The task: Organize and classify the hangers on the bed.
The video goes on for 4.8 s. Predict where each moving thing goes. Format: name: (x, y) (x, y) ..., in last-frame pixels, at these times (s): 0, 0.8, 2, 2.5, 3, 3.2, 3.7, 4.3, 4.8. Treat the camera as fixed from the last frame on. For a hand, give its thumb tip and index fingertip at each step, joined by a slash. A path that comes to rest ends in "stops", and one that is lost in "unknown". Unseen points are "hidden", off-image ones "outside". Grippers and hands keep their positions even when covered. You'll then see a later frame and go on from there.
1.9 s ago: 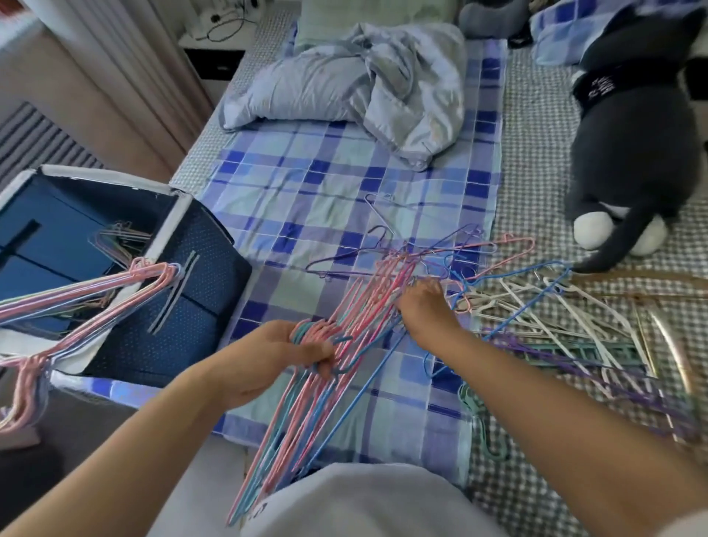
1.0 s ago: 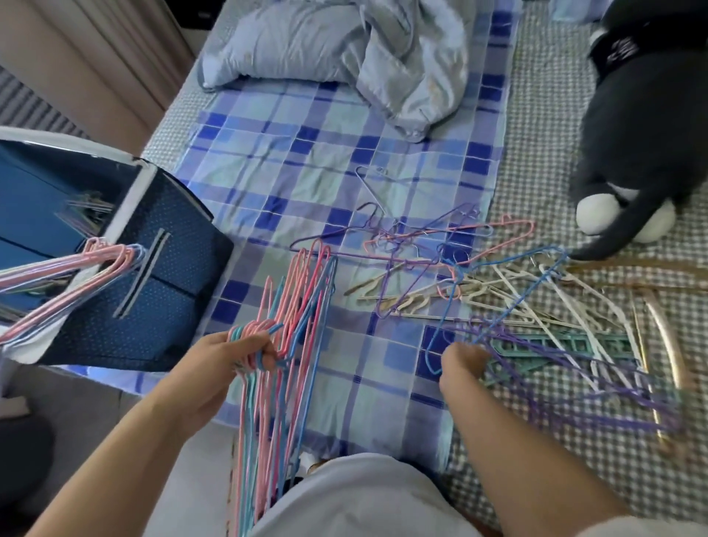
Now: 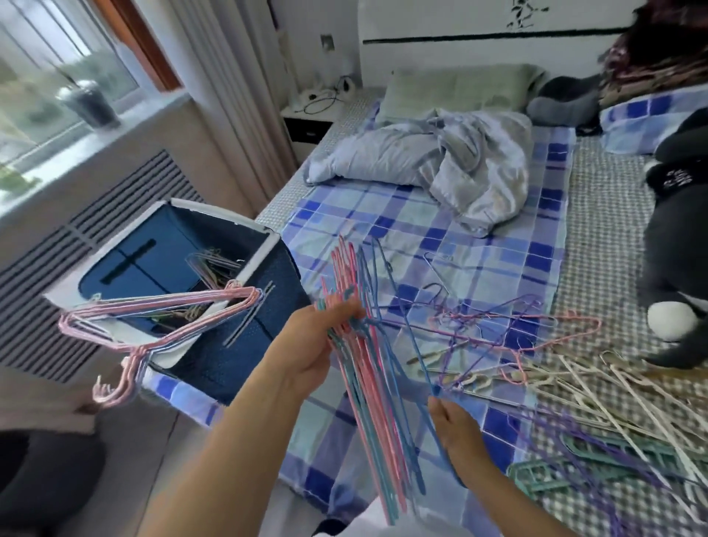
bunch of pink and blue hangers: (368, 365) (283, 293) (232, 265) stops
blue hanger: (412, 354) (253, 295) hidden hidden hidden hidden hidden hidden hidden
pink hanger: (520, 338) (520, 338) (520, 338) (520, 338) (520, 338) (520, 338) (520, 338) (516, 324) (549, 358)
left hand: (356, 306)/(361, 313) (193, 240)/(200, 247) (168, 258)/(177, 259) (172, 250)/(179, 256) (242, 244)/(253, 233) (350, 336)/(359, 333) (383, 385)/(386, 385) (423, 362)/(429, 360) (490, 410)/(487, 390)
right hand: (431, 398)/(434, 425) (254, 371)/(257, 343) (191, 291)/(201, 280) (200, 267)/(212, 262) (310, 272)/(306, 272) (398, 341)/(393, 342) (526, 394)/(522, 398) (524, 348)/(525, 348) (547, 387)/(534, 388)

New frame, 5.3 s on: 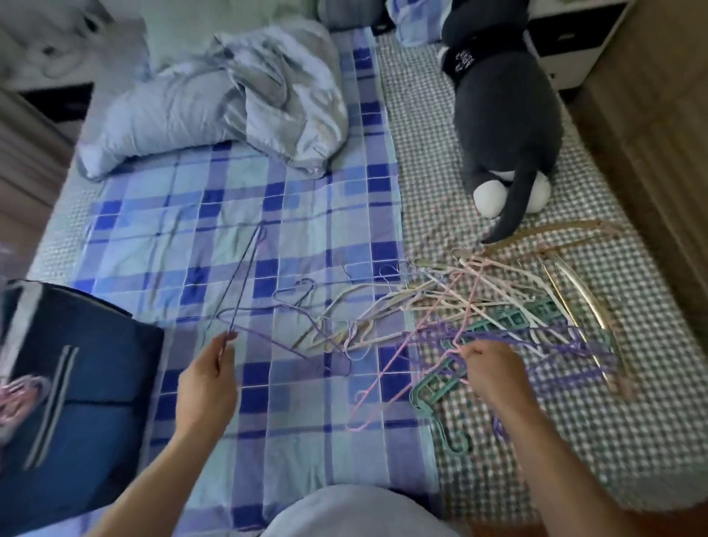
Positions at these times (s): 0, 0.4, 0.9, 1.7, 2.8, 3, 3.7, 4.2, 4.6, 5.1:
pink hanger: (426, 343) (319, 372) (208, 485) (233, 385) outside outside outside hidden hidden hidden
pale blue hanger: (323, 241) (323, 241) (370, 278) (308, 334) outside outside hidden hidden hidden hidden
purple wire hanger: (241, 290) (240, 353) (240, 353) (240, 353) (240, 353) (240, 353) (240, 353) (240, 353) (249, 356) (246, 380)
left hand: (227, 345)/(235, 333) (326, 410)/(328, 383) (186, 476)/(206, 466) (217, 375)/(236, 368) outside outside (211, 459)/(239, 434) (216, 415)/(211, 407) (208, 408)/(210, 400) (219, 433)/(225, 436)
right hand: (471, 348)/(457, 359) (370, 373)/(368, 391) (362, 313)/(350, 303) (252, 306)/(254, 310) (117, 440)/(88, 456) (189, 452)/(167, 467) (385, 419)/(377, 428) (362, 377)/(358, 378) (339, 379)/(332, 382) (327, 388)/(321, 393)

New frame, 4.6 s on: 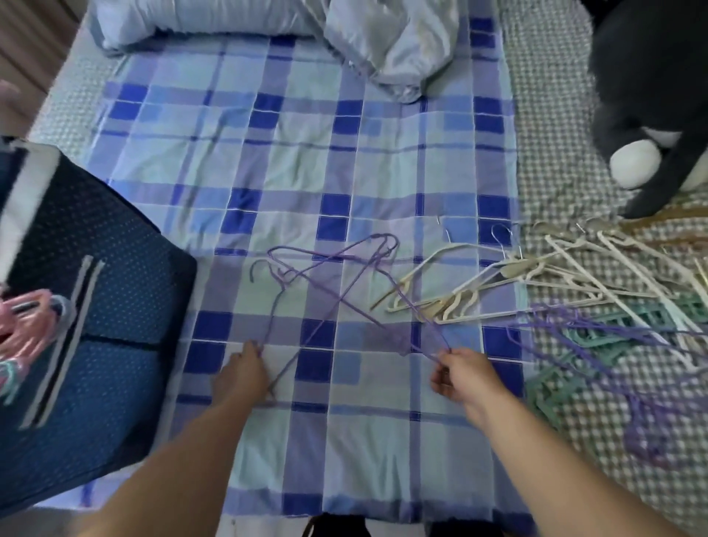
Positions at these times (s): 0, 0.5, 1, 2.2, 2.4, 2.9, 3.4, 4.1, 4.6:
purple wire hanger: (304, 310) (327, 341) (327, 341) (432, 438) (544, 518) outside (479, 485) (693, 399) hidden
purple wire hanger: (365, 290) (403, 288) (430, 260) (461, 425) (519, 443) (461, 493) (415, 448) (557, 356) hidden
bunch of purple hangers: (631, 371) (631, 371) (631, 371) (631, 371) (631, 371) (622, 360) (612, 384) (557, 342) (566, 352)
left hand: (256, 367)/(257, 356) (305, 413)/(308, 416) (329, 416)/(330, 424) (481, 412)/(508, 429) (590, 478)/(610, 500) outside (504, 445)/(514, 471) outside outside
right hand: (441, 358)/(436, 361) (492, 378)/(480, 384) (528, 392)/(528, 388) (677, 352)/(652, 342) (683, 387)/(662, 382) (694, 450)/(674, 387) (699, 441)/(661, 408) outside outside

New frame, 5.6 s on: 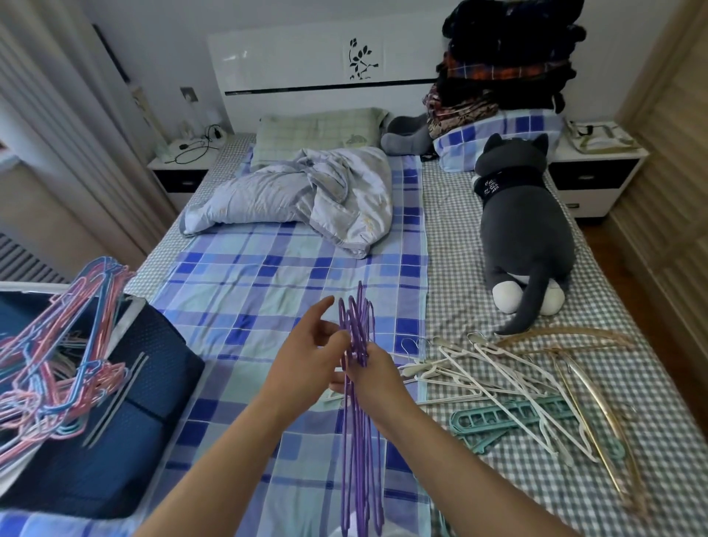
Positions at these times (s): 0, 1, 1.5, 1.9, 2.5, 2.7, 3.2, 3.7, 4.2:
bunch of purple hangers: (360, 404) (357, 416) (330, 428) (251, 407) (238, 398) (243, 407) (286, 409) (295, 427) (295, 427)
left hand: (344, 331)/(337, 294) (340, 340)/(324, 308) (296, 341)/(307, 330) (234, 368)/(248, 365) (243, 415)/(253, 414) (264, 429)/(272, 426) (324, 434)/(329, 427) (315, 476)/(314, 461) (399, 491)/(410, 489)
right hand: (343, 351)/(335, 345) (339, 371)/(334, 368) (335, 400)/(342, 381) (370, 446)/(368, 455) (355, 531)/(346, 533) (357, 535)/(350, 534) outside outside (559, 430)/(557, 423)

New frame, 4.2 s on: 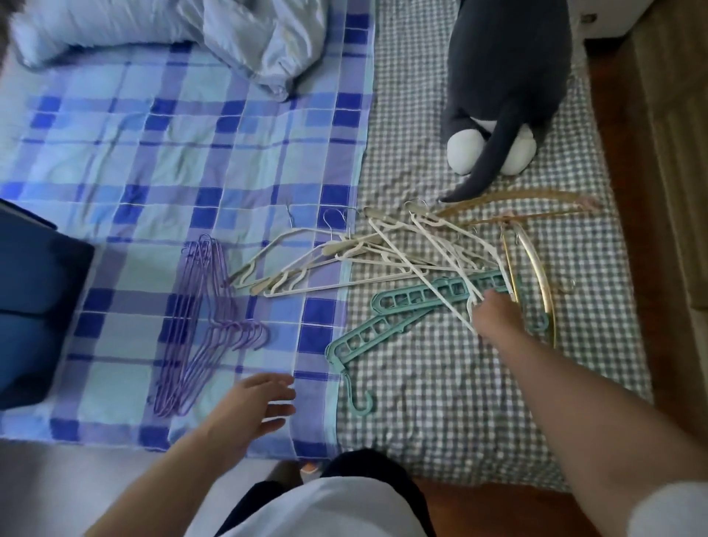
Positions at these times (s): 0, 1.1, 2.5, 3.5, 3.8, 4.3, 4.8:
white hanger with beige tips: (459, 255) (558, 346) (269, 309) (282, 338) (263, 342) (258, 338) (273, 336)
white hanger with beige tips: (426, 269) (426, 269) (426, 269) (426, 269) (421, 266) (370, 308) (310, 289)
gold metal hanger: (531, 282) (495, 297) (489, 324) (551, 299) stops
left hand: (280, 393)/(294, 390) (337, 376)/(344, 365) (203, 280)/(234, 278) (247, 313)/(269, 332) (222, 316)/(249, 332) (214, 298)/(232, 324) (220, 267)/(268, 273)
right hand: (486, 310)/(486, 301) (519, 363)/(515, 355) (339, 384)/(344, 394) (516, 360)/(525, 362) (449, 312)/(459, 314) (404, 375)/(398, 371) (372, 386)/(350, 338)

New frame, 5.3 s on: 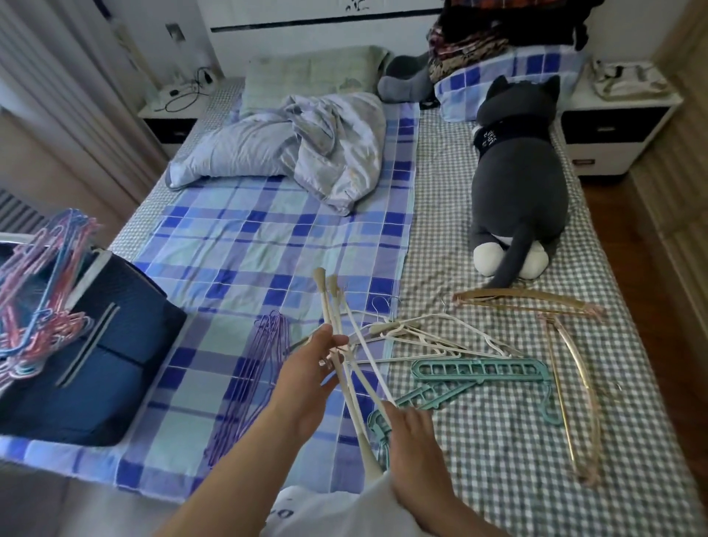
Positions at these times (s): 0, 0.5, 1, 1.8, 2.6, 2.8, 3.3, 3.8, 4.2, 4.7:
white hanger with beige tips: (341, 371) (337, 367) (326, 382) (319, 423) (275, 387) (269, 402) (231, 414) (215, 415) (203, 434) (265, 446)
white hanger with beige tips: (360, 360) (349, 367) (353, 374) (331, 413) (297, 372) (286, 385) (248, 399) (227, 410) (218, 428) (281, 441)
white hanger with beige tips: (442, 330) (442, 330) (442, 330) (434, 332) (415, 324) (382, 338) (280, 389) (244, 436) (252, 442) (308, 442)
left hand: (329, 329)/(350, 346) (334, 338)/(349, 340) (320, 349)/(337, 353) (293, 398)/(295, 400) (274, 390)/(285, 369) (266, 359)/(278, 342) (238, 338)/(254, 324) (228, 349)/(243, 330) (218, 392)/(241, 369) (276, 418)/(285, 405)
right hand: (394, 438)/(379, 396) (391, 454)/(390, 450) (398, 466)/(396, 465) (488, 347)/(485, 346) (464, 347)/(457, 338) (411, 385)/(408, 377) (288, 446)/(286, 437) (308, 400)/(307, 423) (324, 310)/(322, 327) (358, 331)/(353, 330)

